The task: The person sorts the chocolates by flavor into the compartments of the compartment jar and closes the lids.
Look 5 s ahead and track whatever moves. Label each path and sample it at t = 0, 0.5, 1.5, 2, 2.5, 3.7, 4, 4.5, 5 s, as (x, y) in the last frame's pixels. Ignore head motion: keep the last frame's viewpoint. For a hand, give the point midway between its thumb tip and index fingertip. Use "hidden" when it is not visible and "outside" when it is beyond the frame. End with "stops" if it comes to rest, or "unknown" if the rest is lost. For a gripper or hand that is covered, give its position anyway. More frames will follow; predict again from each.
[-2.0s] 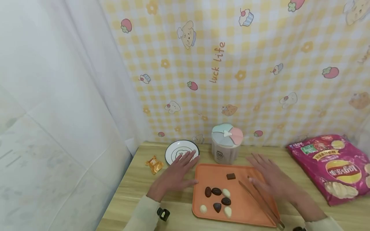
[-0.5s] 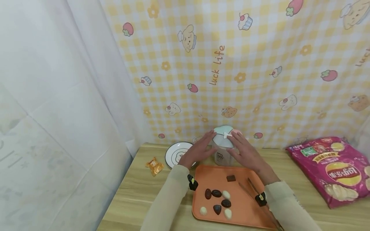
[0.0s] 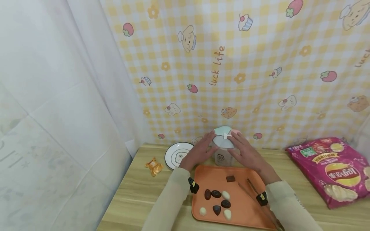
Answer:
left hand: (216, 140) (215, 141) (218, 142) (218, 142) (218, 142) (219, 138) (218, 138) (218, 135) (218, 133)
right hand: (227, 144) (228, 144) (228, 143) (228, 143) (229, 143) (233, 140) (239, 142) (249, 171) (262, 204)

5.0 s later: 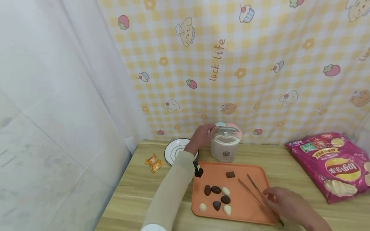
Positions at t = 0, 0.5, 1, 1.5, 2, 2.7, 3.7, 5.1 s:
metal tongs: (262, 200) (262, 200) (262, 197) (262, 189) (252, 194) (248, 198) (247, 197) (250, 149)
oval white chocolate: (225, 191) (225, 191) (225, 191) (225, 191) (225, 191) (225, 191) (226, 189) (230, 139)
right hand: (261, 200) (260, 202) (261, 204) (263, 197) (253, 201) (248, 205) (249, 202) (252, 153)

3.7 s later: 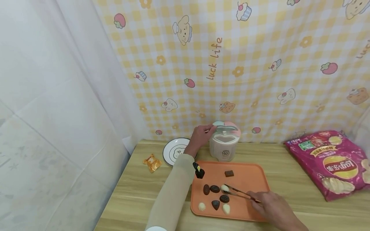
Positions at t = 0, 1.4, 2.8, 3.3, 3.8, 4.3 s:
metal tongs: (246, 196) (248, 148) (245, 146) (248, 158) (250, 188) (248, 206)
oval white chocolate: (225, 188) (229, 138) hidden hidden hidden hidden
right hand: (248, 201) (251, 152) (246, 150) (250, 161) (252, 191) (251, 209)

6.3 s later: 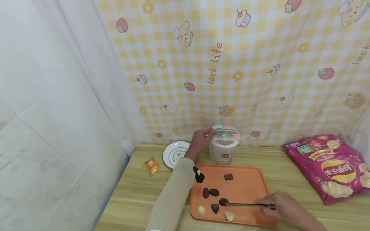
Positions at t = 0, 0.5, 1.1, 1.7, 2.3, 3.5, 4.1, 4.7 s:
metal tongs: (250, 205) (252, 206) (251, 210) (247, 205) (248, 207) (246, 149) (243, 146) (243, 146)
teardrop white chocolate: (229, 216) (229, 216) (226, 209) (226, 204) (226, 205) (226, 143) (224, 139) hidden
right hand: (256, 209) (257, 210) (255, 214) (252, 210) (252, 210) (250, 153) (246, 150) (247, 150)

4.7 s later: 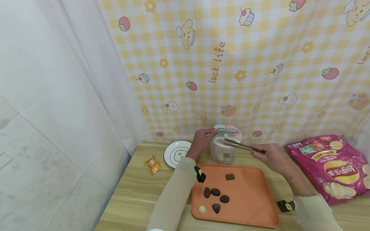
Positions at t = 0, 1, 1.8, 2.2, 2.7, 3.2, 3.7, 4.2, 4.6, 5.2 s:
metal tongs: (245, 146) (238, 182) (223, 206) (223, 207) (222, 208) (223, 207) (227, 204) (240, 186) (250, 167) (248, 150)
round white chocolate: (202, 209) (202, 209) (202, 209) (202, 209) (202, 209) (203, 209) (206, 204) (217, 184) (225, 162) (226, 143)
right hand: (249, 150) (243, 185) (228, 210) (227, 210) (229, 212) (229, 213) (232, 207) (245, 191) (254, 172) (252, 153)

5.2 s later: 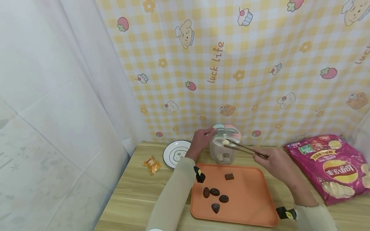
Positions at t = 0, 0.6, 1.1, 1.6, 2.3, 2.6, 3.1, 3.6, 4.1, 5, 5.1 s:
metal tongs: (247, 150) (245, 148) (245, 148) (246, 149) (244, 148) (250, 157) (259, 178) (262, 189) stops
right hand: (251, 153) (250, 151) (249, 151) (250, 152) (249, 152) (252, 162) (262, 184) (267, 195) (267, 200) (248, 143) (244, 136)

